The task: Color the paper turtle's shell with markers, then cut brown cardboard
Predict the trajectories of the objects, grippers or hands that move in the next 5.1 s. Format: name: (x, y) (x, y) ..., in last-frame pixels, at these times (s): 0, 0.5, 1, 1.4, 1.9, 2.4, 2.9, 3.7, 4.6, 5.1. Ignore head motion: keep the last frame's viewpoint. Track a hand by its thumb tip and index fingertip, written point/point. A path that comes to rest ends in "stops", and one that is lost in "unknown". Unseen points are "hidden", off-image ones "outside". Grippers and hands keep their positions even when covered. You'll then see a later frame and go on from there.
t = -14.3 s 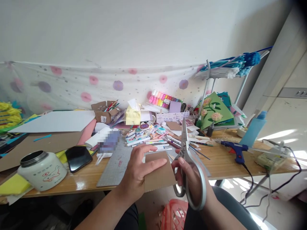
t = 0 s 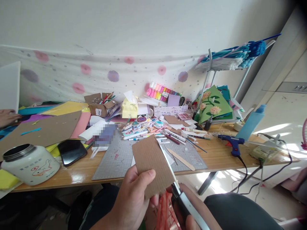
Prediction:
large grey-handled scissors: (177, 190) (184, 191) (188, 182) (191, 176) (190, 174) (182, 189) (179, 188) (179, 187) (178, 189) (174, 196)
small brown cardboard piece: (153, 165) (160, 173) (155, 176) (158, 194) (154, 170) (140, 156) (140, 155) (140, 158) (137, 161) (132, 165)
left hand: (157, 169)/(157, 174) (164, 178)/(160, 185) (158, 185)/(156, 187) (154, 197)/(151, 198) (155, 175)/(155, 176) (140, 159)/(139, 146) (141, 159)/(139, 147) (142, 161)/(145, 159) (137, 165)/(141, 164) (135, 171)/(135, 180)

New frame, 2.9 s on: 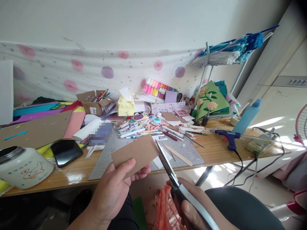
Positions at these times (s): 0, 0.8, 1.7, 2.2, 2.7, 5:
large grey-handled scissors: (177, 185) (176, 185) (175, 186) (171, 193) (167, 201) hidden
small brown cardboard piece: (136, 154) (136, 156) (133, 160) (128, 164) (121, 147) (134, 149)
left hand: (137, 158)/(135, 145) (138, 160)/(142, 158) (133, 164)/(137, 163) (130, 171)/(132, 179) (121, 154)/(133, 152) (130, 149)/(133, 145)
right hand: (185, 205)/(165, 188) (182, 205)/(164, 193) (180, 212)/(166, 192) unknown

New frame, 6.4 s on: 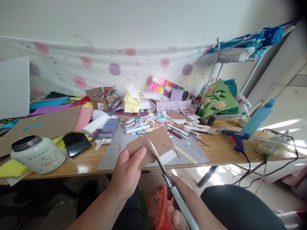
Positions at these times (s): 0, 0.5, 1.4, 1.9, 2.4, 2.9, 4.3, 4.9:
large grey-handled scissors: (170, 183) (172, 184) (172, 183) (172, 183) (175, 145) (176, 122) (171, 119) (173, 121)
small brown cardboard piece: (150, 146) (151, 146) (155, 152) (154, 155) (149, 133) (164, 128) (158, 129) (159, 133)
left hand: (145, 147)/(145, 136) (146, 146)/(144, 133) (151, 149)/(152, 139) (155, 150)/(156, 145) (151, 131)/(146, 127) (170, 129)/(170, 130) (165, 132)/(164, 134) (163, 134)/(164, 134)

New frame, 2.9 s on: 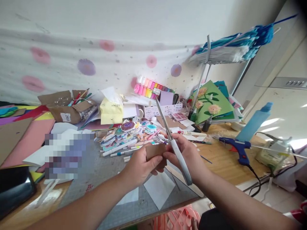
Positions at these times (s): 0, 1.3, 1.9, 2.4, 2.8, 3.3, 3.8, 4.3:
large grey-handled scissors: (173, 142) (166, 138) (168, 142) (179, 141) (188, 146) (185, 141) (190, 144) (186, 143)
small brown cardboard piece: (156, 152) (148, 155) (149, 159) (154, 153) (163, 158) (159, 153) (161, 157) (162, 156)
left hand: (166, 156)/(164, 154) (158, 157)/(156, 159) (155, 159)/(157, 159) (152, 169)/(156, 141) (151, 152)/(159, 148) (148, 149)/(154, 144) (153, 156)/(155, 149) (155, 153)/(154, 147)
right hand: (164, 155)/(166, 139) (152, 155)/(158, 139) (154, 157)/(161, 141) (165, 157)/(169, 141) (173, 160)/(177, 145) (169, 155)/(174, 140) (172, 157)/(176, 142) (170, 157)/(176, 142)

